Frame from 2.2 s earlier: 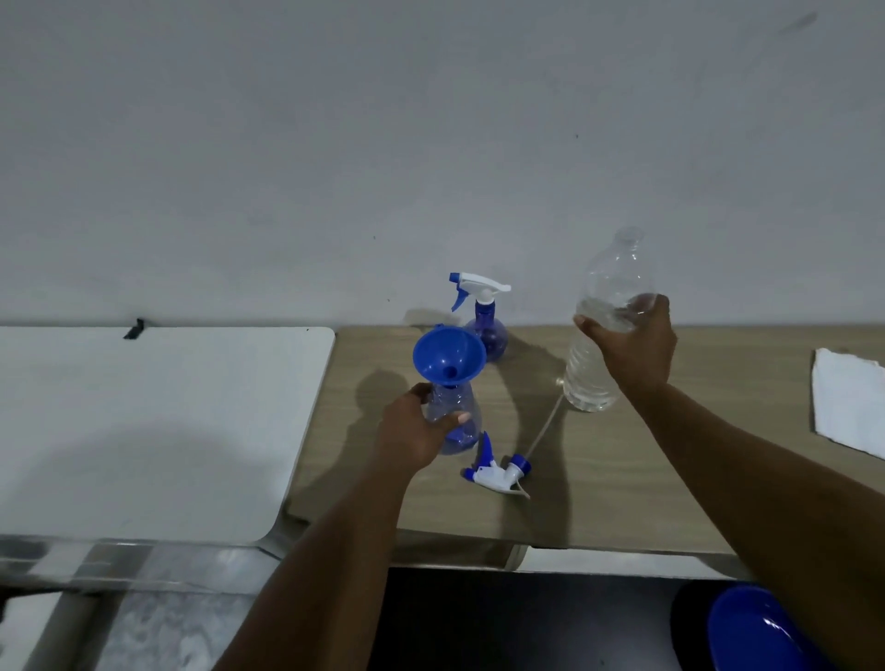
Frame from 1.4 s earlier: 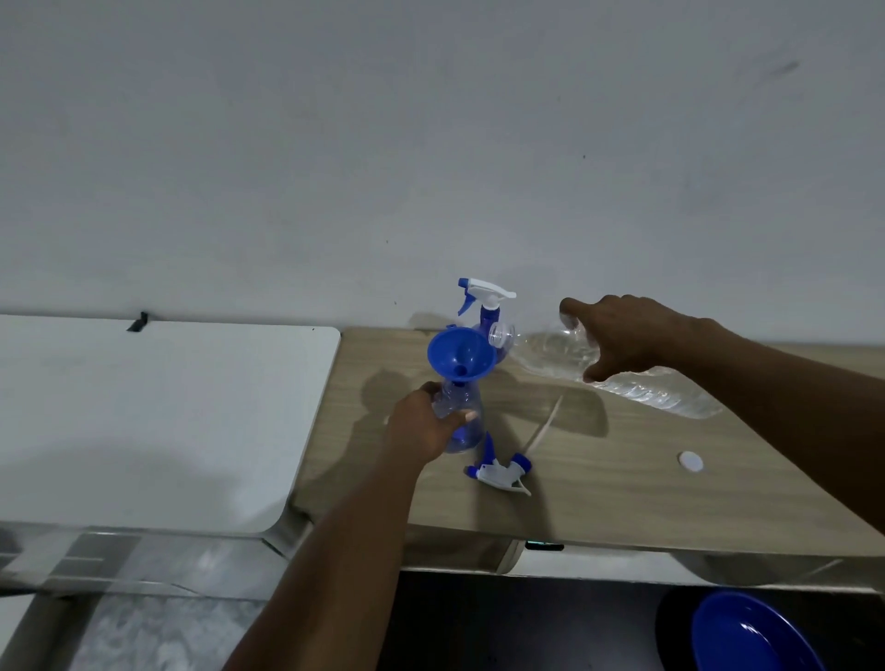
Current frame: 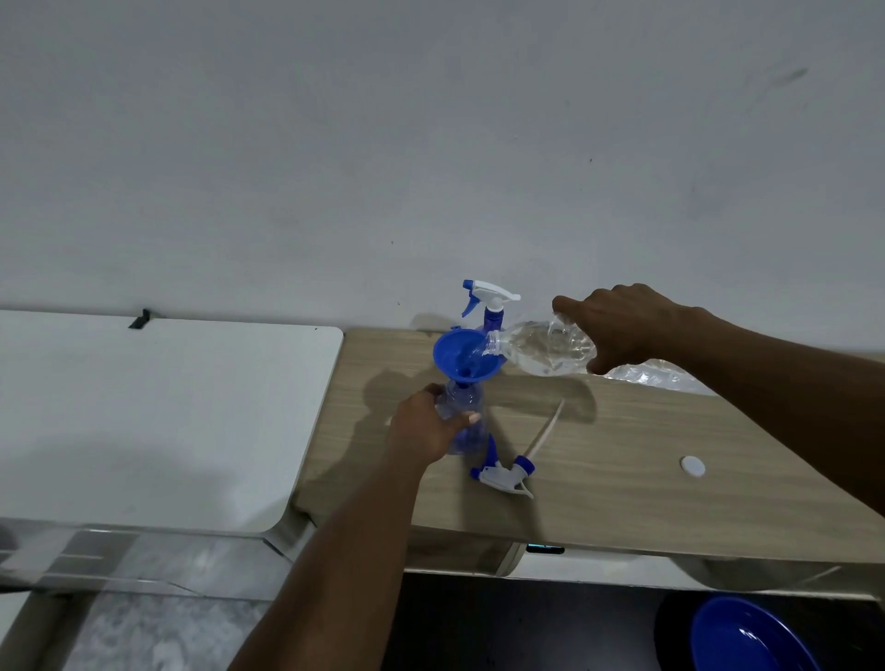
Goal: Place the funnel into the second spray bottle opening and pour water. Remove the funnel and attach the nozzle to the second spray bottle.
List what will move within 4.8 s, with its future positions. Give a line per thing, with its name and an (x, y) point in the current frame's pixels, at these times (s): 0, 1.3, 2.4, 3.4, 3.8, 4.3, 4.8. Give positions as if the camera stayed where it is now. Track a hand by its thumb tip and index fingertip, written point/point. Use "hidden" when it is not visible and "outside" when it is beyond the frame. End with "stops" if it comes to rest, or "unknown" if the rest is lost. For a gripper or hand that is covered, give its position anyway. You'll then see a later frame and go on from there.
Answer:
clear plastic water bottle: (595, 360) (589, 349) (581, 329) stops
blue funnel: (467, 356) (467, 356) (467, 356) (486, 370) (487, 403) (479, 425) (479, 425)
white and blue spray nozzle: (505, 476) (505, 476) (505, 476) (505, 476) (505, 476) (504, 481) (507, 350)
left hand: (475, 412)/(456, 398) (478, 412)/(454, 397) (473, 415)/(454, 396) (463, 419)/(440, 398) stops
right hand: (586, 362)/(563, 304) (562, 360)/(606, 321) (466, 381)/(487, 315) (485, 366)/(506, 362) (482, 420)/(511, 400) (492, 499)/(500, 464) (519, 350)/(513, 343)

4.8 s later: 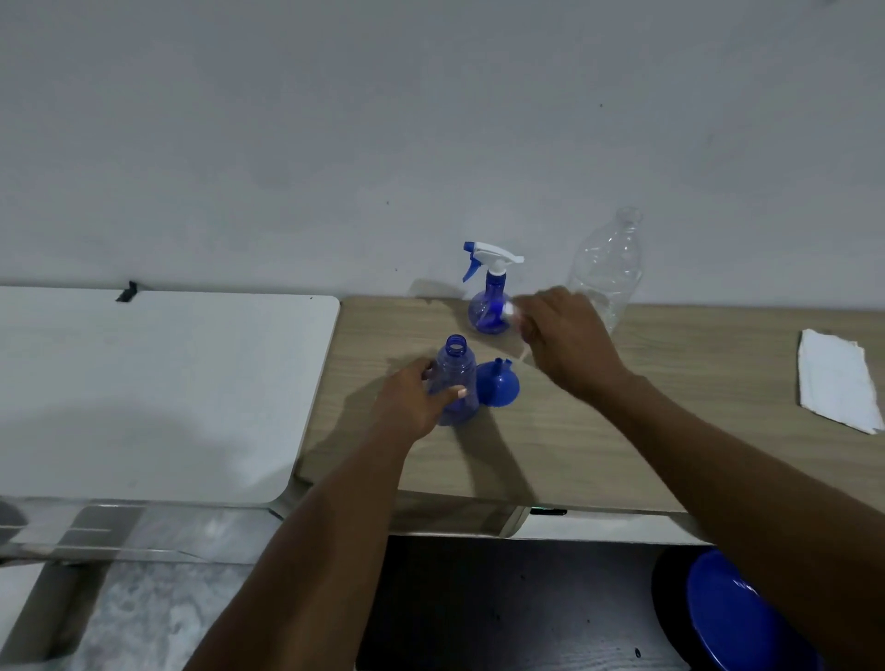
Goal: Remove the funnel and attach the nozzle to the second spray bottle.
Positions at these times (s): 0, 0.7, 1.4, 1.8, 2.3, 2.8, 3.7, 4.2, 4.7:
tall translucent blue spray bottle: (454, 382) (455, 384) (454, 393) (457, 395) (459, 395) (459, 394) (549, 438) (610, 480) (614, 469)
white and blue spray nozzle: (513, 313) (437, 245) (431, 321) (435, 323) (441, 322) (440, 320) (511, 323) (520, 385) (519, 374)
left hand: (462, 388)/(439, 366) (467, 388)/(443, 370) (461, 388)/(444, 373) (460, 392)/(442, 374) (466, 393)/(445, 372) (464, 393)/(447, 373) (481, 415)/(459, 390) (375, 411)/(361, 393) (371, 409)/(365, 389)
right hand: (524, 313)/(518, 307) (439, 233)/(444, 243) (442, 346)/(443, 317) (444, 355)/(444, 323) (441, 350)/(451, 322) (449, 352)/(451, 326) (484, 341)/(482, 341) (501, 405)/(512, 417) (497, 388)/(513, 408)

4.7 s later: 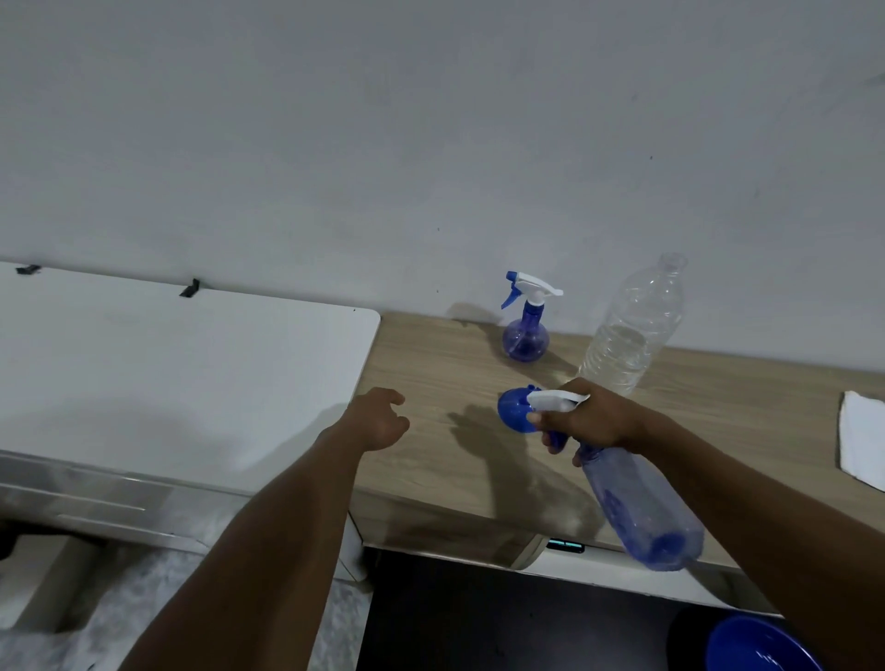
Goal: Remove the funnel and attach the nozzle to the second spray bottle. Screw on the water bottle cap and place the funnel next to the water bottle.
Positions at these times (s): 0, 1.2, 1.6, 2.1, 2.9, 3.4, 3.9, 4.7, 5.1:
clear plastic water bottle: (633, 329) (633, 329) (633, 329) (633, 329) (633, 329) (697, 322) (766, 375) (752, 380) (721, 380)
tall translucent blue spray bottle: (642, 508) (497, 348) (467, 304) (461, 321) stops
white and blue spray nozzle: (555, 401) (493, 255) (466, 234) (454, 260) stops
white bottle cap: (731, 471) (731, 471) (731, 471) (731, 471) (731, 471) hidden hidden (774, 302) (771, 304)
left hand: (405, 420)/(401, 401) (397, 355)/(393, 334) (414, 336)/(405, 312) (424, 338)/(416, 314) (552, 395)/(541, 358) (674, 359)/(617, 313) (734, 400)/(656, 352) (746, 402)/(665, 361) (720, 400)/(659, 360)
right hand: (531, 412)/(545, 433) (489, 266)/(499, 267) (471, 243)/(480, 244) (465, 264)/(464, 256) (596, 371)/(599, 371) (705, 482)/(699, 462) (732, 481)/(719, 471) (744, 305)/(722, 286) (725, 302)/(752, 290)

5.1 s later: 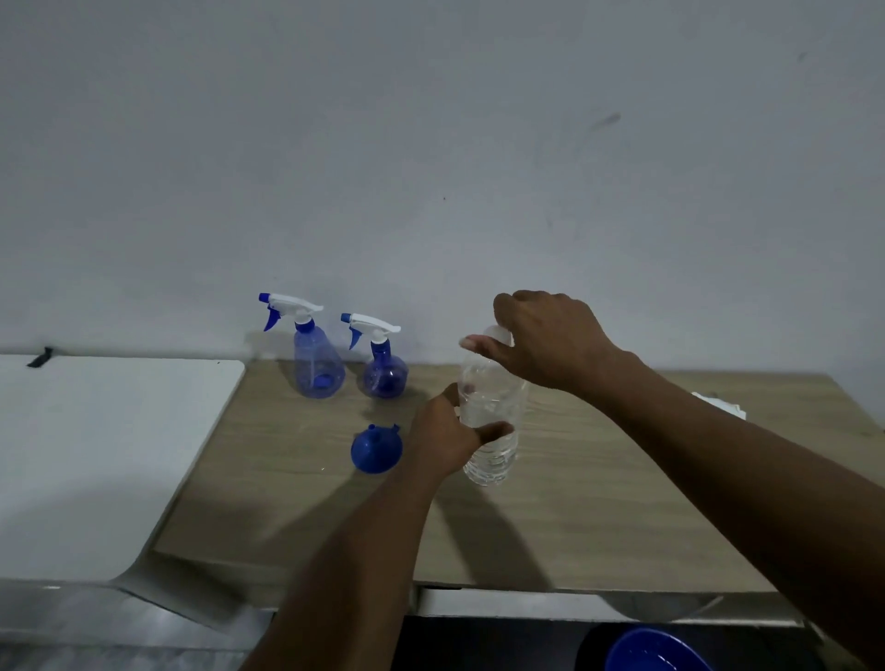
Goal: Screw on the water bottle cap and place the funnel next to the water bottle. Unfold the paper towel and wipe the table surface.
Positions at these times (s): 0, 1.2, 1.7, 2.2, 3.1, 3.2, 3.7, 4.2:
clear plastic water bottle: (492, 408) (449, 394) (475, 332) (475, 318) (487, 331) stops
blue funnel: (376, 448) (385, 450) (434, 373) stops
white bottle cap: (498, 335) (486, 336) (502, 261) (487, 258) stops
left hand: (514, 424)/(475, 388) (377, 441)/(377, 429) (425, 358)/(423, 356) (430, 361)/(430, 363) (473, 434)/(471, 420) (490, 447)/(490, 433) (635, 463)/(628, 445) (748, 500)/(724, 464)
right hand: (467, 336)/(507, 319) (459, 337)/(491, 341) (473, 266)/(503, 265) (463, 263)/(485, 259) (548, 439)/(564, 441) (581, 479)/(595, 482) (775, 497)/(778, 505) (786, 477)/(780, 476)

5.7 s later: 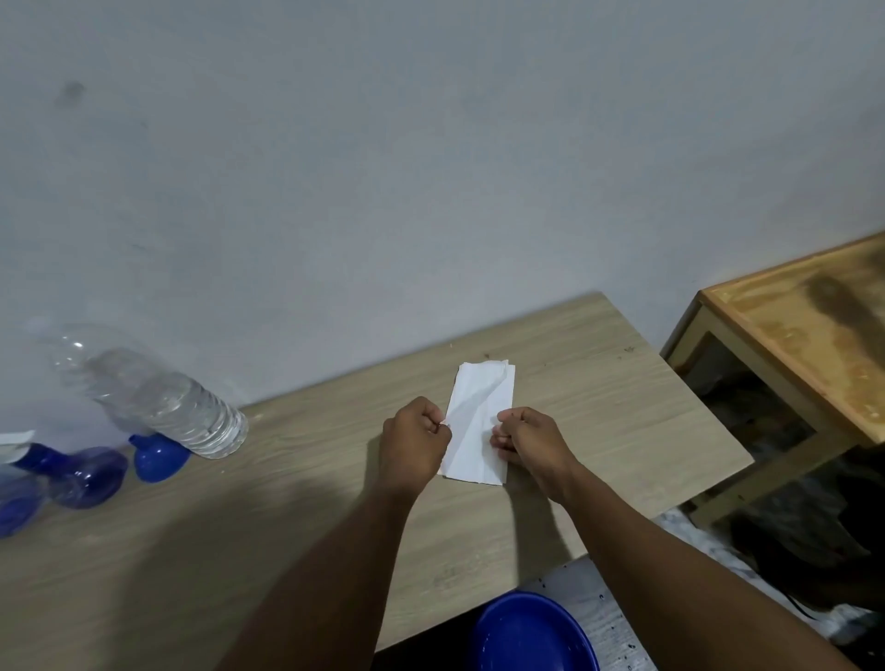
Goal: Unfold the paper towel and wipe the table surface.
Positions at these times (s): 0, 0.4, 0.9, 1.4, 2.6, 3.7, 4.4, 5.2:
white paper towel sheet: (470, 412) (426, 426) (422, 392) (388, 429) (339, 441) (271, 464) (128, 553) outside
stack of white paper towels: (480, 429) (471, 436) (457, 443) (432, 461) (431, 447) (445, 422) stops
left hand: (439, 433)/(440, 428) (382, 443)/(383, 426) (388, 414)/(390, 405) (355, 453)/(368, 443) (300, 446)/(304, 422) (225, 471)/(231, 432) (74, 481)/(93, 476) outside
right hand: (505, 428)/(495, 426) (490, 416)/(485, 421) (473, 409)/(465, 400) (432, 426)/(416, 435) (436, 435)/(436, 419) (425, 452)/(434, 423) (194, 558)/(198, 546) outside

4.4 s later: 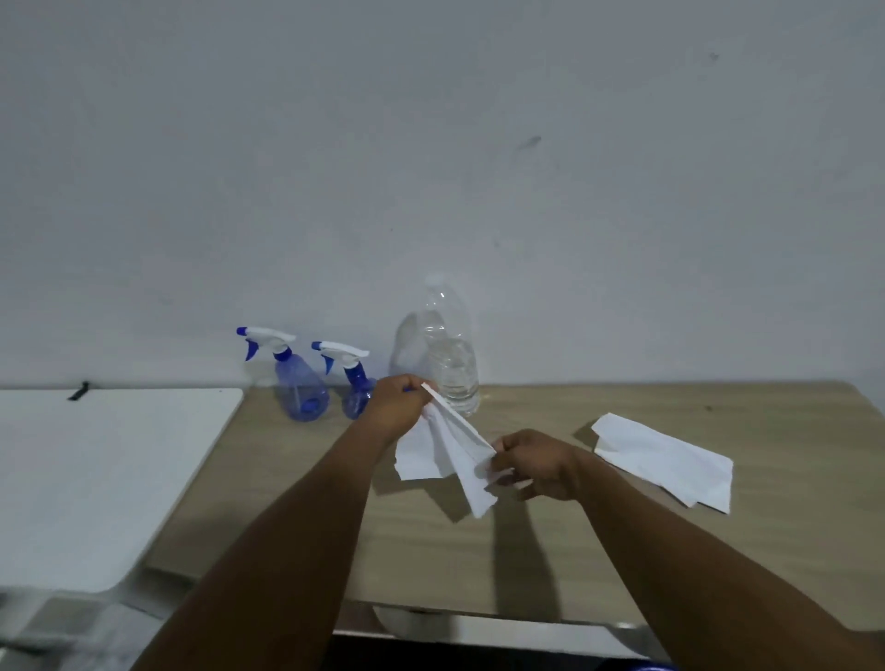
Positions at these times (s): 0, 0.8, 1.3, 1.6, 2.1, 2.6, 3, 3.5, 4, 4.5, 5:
white paper towel sheet: (447, 451) (307, 489) (276, 486) (283, 486) (263, 530) (281, 460) (278, 459) (276, 454) (296, 453) (425, 443) (445, 477)
left hand: (429, 388)/(438, 389) (264, 476)/(258, 432) (243, 448)/(248, 446) (243, 477)/(243, 469) (215, 513)/(216, 518) (226, 487)/(245, 470) (207, 496)/(219, 466) (204, 496)/(216, 468) (225, 502)/(233, 472) (295, 520)/(302, 484) (304, 513)/(309, 480)
right hand: (485, 474)/(490, 466) (338, 451)/(339, 436) (299, 473)/(313, 452) (315, 463)/(320, 464) (301, 507)/(308, 505) (309, 492)/(307, 472) (249, 494)/(253, 468) (255, 475)/(254, 448) (282, 467)/(299, 432) (409, 449)/(442, 422) (418, 476)/(471, 473)

